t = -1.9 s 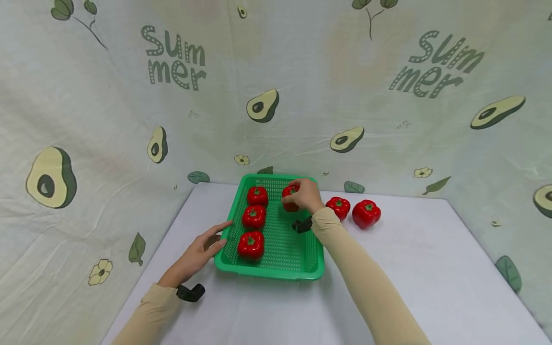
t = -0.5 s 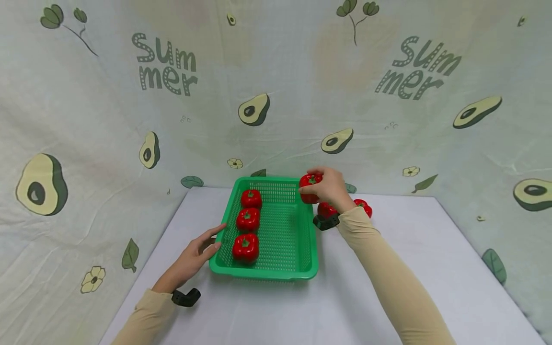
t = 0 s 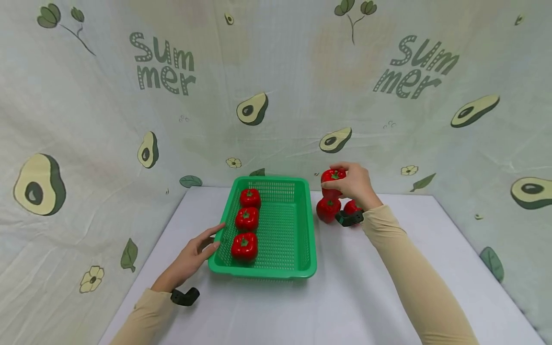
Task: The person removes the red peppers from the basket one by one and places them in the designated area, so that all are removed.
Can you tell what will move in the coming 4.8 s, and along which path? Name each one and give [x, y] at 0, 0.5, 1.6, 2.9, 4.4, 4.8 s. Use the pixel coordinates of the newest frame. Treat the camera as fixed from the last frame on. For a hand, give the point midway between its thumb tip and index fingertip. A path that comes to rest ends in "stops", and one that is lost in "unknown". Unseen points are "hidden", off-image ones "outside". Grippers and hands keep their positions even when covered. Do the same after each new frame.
red bell pepper: [333, 183] [355, 186] [386, 200] [389, 218] stops
right hand: [329, 176] [354, 178] [390, 191] [394, 210] [390, 210] [395, 208]

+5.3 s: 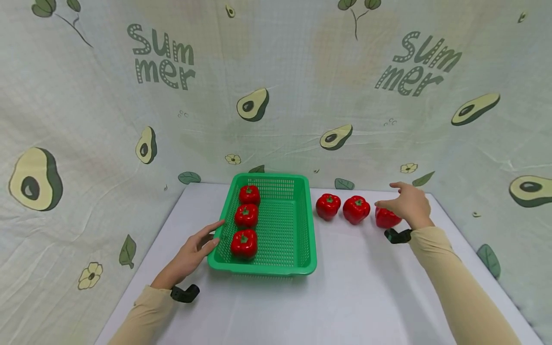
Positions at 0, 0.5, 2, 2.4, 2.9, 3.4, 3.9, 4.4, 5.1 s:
right hand: [391, 197] [370, 188] [306, 193] [294, 200] [272, 212] [259, 223] [253, 230] [249, 235] [242, 241]

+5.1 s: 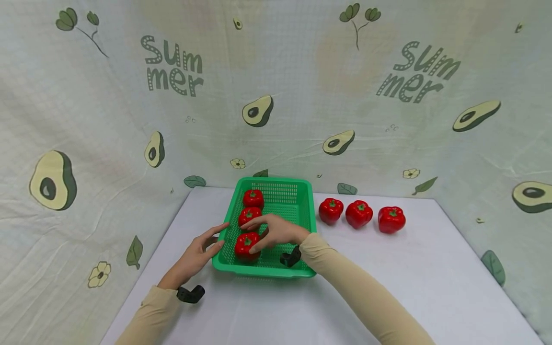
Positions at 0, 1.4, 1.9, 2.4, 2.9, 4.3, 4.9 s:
red bell pepper: [248, 246] [248, 247] [247, 247] [248, 246] [253, 239] [275, 213] [291, 203]
right hand: [246, 242] [244, 247] [243, 247] [244, 246] [250, 239] [272, 209] [292, 199]

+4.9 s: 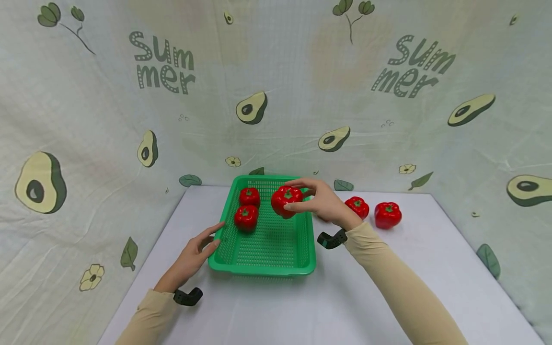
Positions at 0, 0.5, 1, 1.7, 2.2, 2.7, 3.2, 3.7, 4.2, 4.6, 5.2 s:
red bell pepper: [286, 201] [299, 197] [315, 194] [327, 205] [328, 215] [327, 220] [326, 225] stops
right hand: [287, 197] [303, 191] [320, 189] [335, 199] [335, 212] [333, 217] [331, 220] stops

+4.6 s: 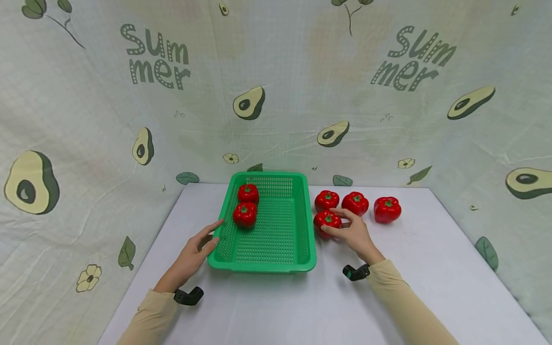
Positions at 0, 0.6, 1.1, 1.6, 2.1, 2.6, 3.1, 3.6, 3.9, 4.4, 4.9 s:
right hand: [331, 219] [331, 219] [332, 219] [339, 211] [330, 201] [318, 195] [298, 194] [282, 195] [276, 196] [265, 197] [257, 200]

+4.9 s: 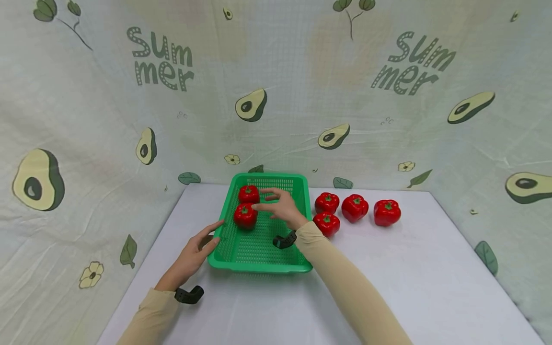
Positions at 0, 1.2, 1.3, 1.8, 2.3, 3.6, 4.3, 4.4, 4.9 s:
red bell pepper: [245, 216] [245, 216] [245, 216] [244, 215] [245, 216] [246, 214] [247, 210] [248, 209] [252, 202]
right hand: [258, 200] [246, 206] [245, 207] [243, 209] [241, 209] [243, 207] [244, 202] [245, 201] [250, 196]

